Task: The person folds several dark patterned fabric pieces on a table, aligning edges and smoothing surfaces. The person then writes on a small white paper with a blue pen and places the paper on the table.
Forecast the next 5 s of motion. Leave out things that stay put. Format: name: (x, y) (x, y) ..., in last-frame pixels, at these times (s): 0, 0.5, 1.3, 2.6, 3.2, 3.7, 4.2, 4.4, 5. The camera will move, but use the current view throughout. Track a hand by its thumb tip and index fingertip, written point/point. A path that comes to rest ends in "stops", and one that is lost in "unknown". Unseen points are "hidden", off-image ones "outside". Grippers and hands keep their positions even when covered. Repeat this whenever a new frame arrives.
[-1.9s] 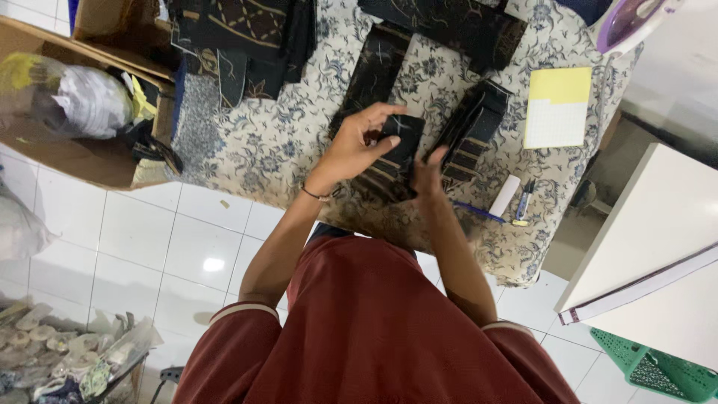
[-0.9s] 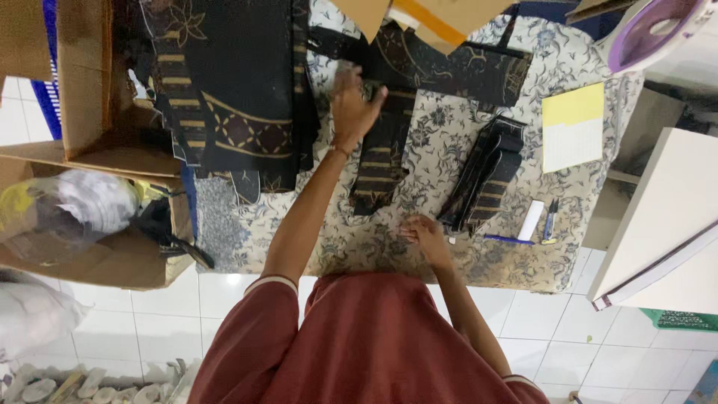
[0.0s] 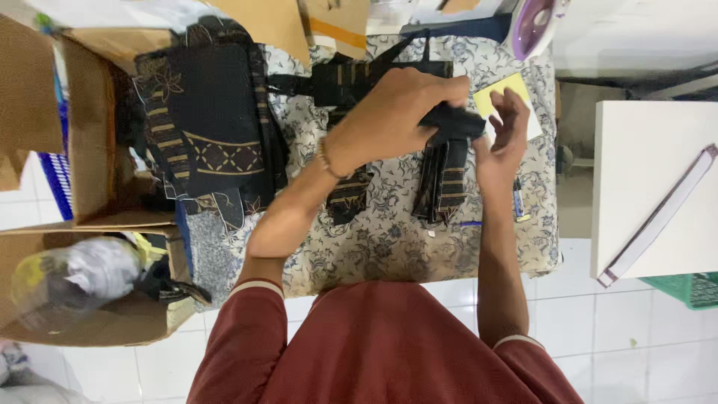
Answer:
long dark patterned fabric strips: (451, 121) (432, 218) (451, 268) (449, 230) (480, 260) (475, 261) (439, 177) (440, 164) (432, 167)
left hand: (441, 124)/(446, 105) (453, 221)/(456, 197) (414, 234)/(395, 214) (440, 246)/(446, 243) (466, 269)/(458, 257) (445, 282)/(441, 272) (419, 257)/(422, 243) (421, 256)/(420, 250) (415, 289)/(409, 283)
right hand: (471, 137)/(498, 101) (483, 268)/(413, 201) (487, 313)/(442, 263) (487, 229)/(474, 236) (521, 273)/(502, 281) (483, 255)/(473, 234) (465, 90)/(462, 81) (467, 74)/(458, 76) (467, 61)/(457, 67)

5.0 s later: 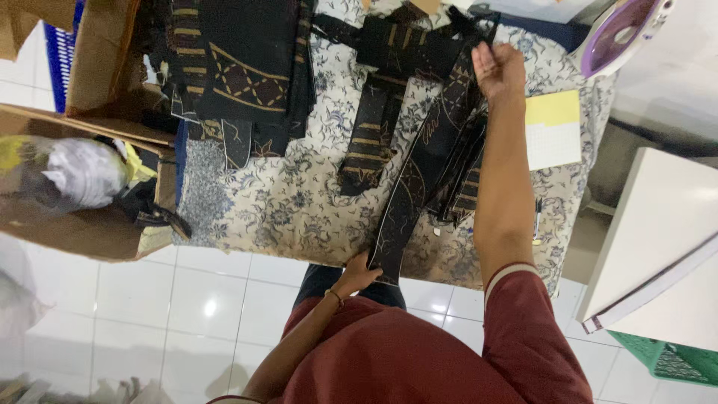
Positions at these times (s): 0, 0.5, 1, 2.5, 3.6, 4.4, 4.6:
long dark patterned fabric strips: (432, 146) (428, 157) (417, 181) (405, 207) (409, 197) stops
left hand: (381, 269)/(376, 261) (377, 244)/(370, 224) (383, 234)/(389, 227) (378, 239)/(382, 244) (385, 225)/(383, 210) (392, 228)/(389, 219) (390, 221)/(382, 215)
right hand: (508, 34)/(493, 39) (415, 221)/(416, 204) (393, 249)/(391, 242) (387, 261)/(385, 257) (379, 259)/(381, 258) (414, 218)/(416, 217) (394, 254)/(399, 244)

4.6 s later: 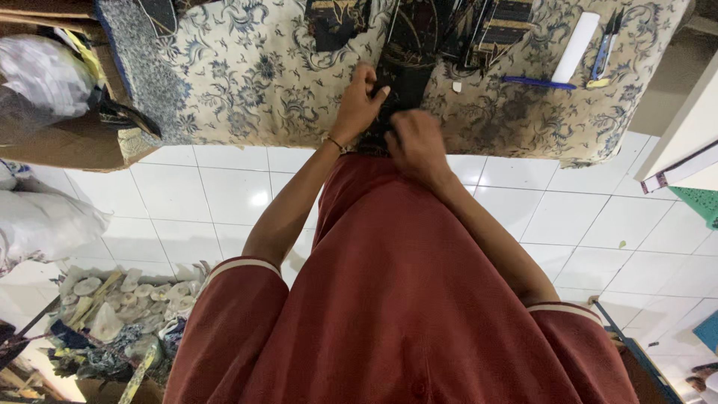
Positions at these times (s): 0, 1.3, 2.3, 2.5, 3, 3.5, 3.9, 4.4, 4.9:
left hand: (387, 90)/(375, 84) (387, 84)/(389, 84) (389, 86)/(389, 87) (384, 93)/(397, 97) (387, 88)/(374, 78) (382, 101)/(392, 101) (395, 95)/(386, 82) (388, 99)/(388, 98) (395, 99)/(385, 77)
right hand: (395, 131)/(399, 117) (393, 136)/(393, 130) (396, 141)/(395, 134) (402, 133)/(402, 129) (393, 131)/(397, 120) (405, 130)/(408, 125) (418, 108)/(421, 102) (395, 141)/(396, 137) (426, 94)/(427, 91)

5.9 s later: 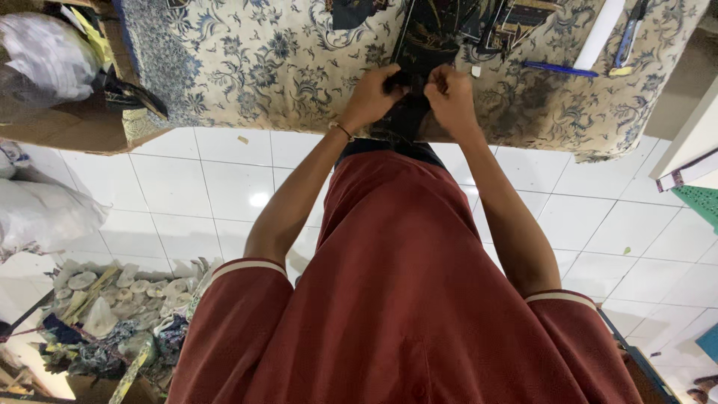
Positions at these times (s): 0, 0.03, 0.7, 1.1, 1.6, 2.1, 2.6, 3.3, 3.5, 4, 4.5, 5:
long dark patterned fabric strips: (426, 45) (427, 45) (426, 41) (422, 36) (423, 38) (421, 39) (418, 34) (425, 38) (424, 36) (418, 39) (423, 38) (421, 30)
left hand: (406, 88)/(399, 65) (407, 86)/(399, 64) (398, 70)/(403, 50) (396, 85)/(401, 80) (403, 71)/(385, 65) (394, 71)/(389, 55) (390, 87)/(392, 70) (398, 75)/(390, 63) (395, 87)/(395, 83) (400, 76)/(386, 64) (393, 78)/(393, 76) (400, 78)/(393, 69)
right hand: (431, 83)/(434, 82) (434, 79)/(437, 79) (412, 119)/(405, 112) (422, 92)/(424, 88) (404, 122)/(405, 110) (409, 122)/(405, 119) (424, 88)/(420, 78) (405, 125)/(404, 119) (412, 121)/(411, 116) (419, 108)/(422, 94) (407, 123)/(406, 115) (429, 81)/(431, 81)

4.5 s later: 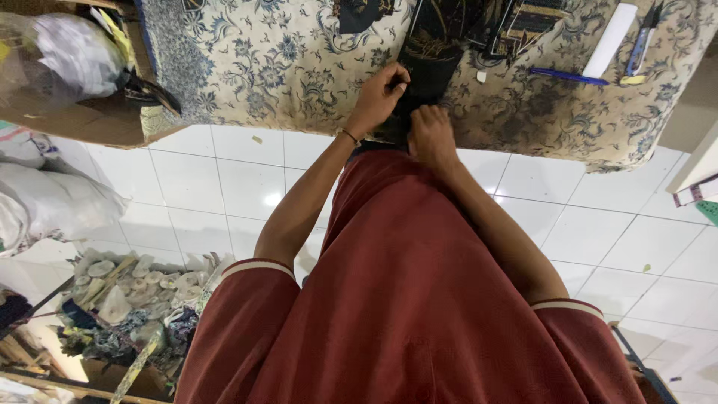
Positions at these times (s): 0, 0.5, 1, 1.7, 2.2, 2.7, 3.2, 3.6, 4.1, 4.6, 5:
long dark patterned fabric strips: (433, 47) (431, 39) (436, 40) (433, 40) (434, 47) (432, 47) (433, 49) (435, 39) (444, 17) outside outside
left hand: (403, 86)/(402, 83) (409, 85)/(403, 77) (405, 74)/(397, 72) (398, 96)/(405, 93) (413, 93)/(397, 74) (398, 86)/(401, 81) (405, 101)/(402, 96) (409, 90)/(397, 63) (407, 96)/(401, 77) (381, 34)/(381, 28) outside
right hand: (415, 129)/(415, 122) (437, 88)/(439, 88) (411, 128)/(411, 120) (426, 116)/(423, 113) (423, 122)/(426, 112) (416, 130)/(415, 123) (439, 103)/(436, 101) (443, 82)/(451, 68) (419, 99)/(425, 47) (428, 82)/(432, 48) (395, 123)/(377, 98)

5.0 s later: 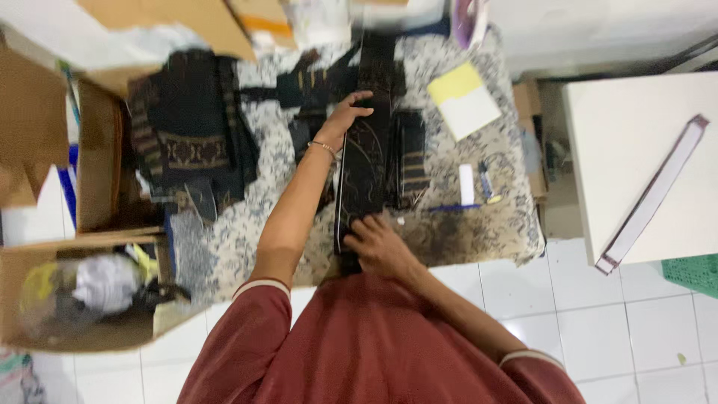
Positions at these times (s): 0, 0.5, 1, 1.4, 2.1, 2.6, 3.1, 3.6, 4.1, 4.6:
long dark patterned fabric strips: (368, 129) (386, 174) stops
folded dark patterned fabric strips: (363, 163) (403, 85) (415, 178) (463, 152) (429, 170) (425, 162) (425, 162) (420, 180) (415, 170) (430, 183)
left hand: (374, 109)/(370, 94) (396, 99)/(414, 33) (447, 121)/(460, 74) (485, 102)/(489, 69) (426, 101)/(424, 98) (403, 128)/(393, 117) (377, 228)/(356, 207) (416, 217)/(396, 214) (401, 193)/(391, 192) (416, 211)/(404, 202)
right hand: (363, 251)/(349, 238) (385, 175)/(470, 92) (424, 233)/(407, 165) (420, 236)/(401, 181) (424, 215)/(427, 213) (443, 230)/(446, 228) (432, 230)/(432, 218) (435, 230)/(439, 225) (427, 233)/(433, 224) (418, 222)/(419, 214)

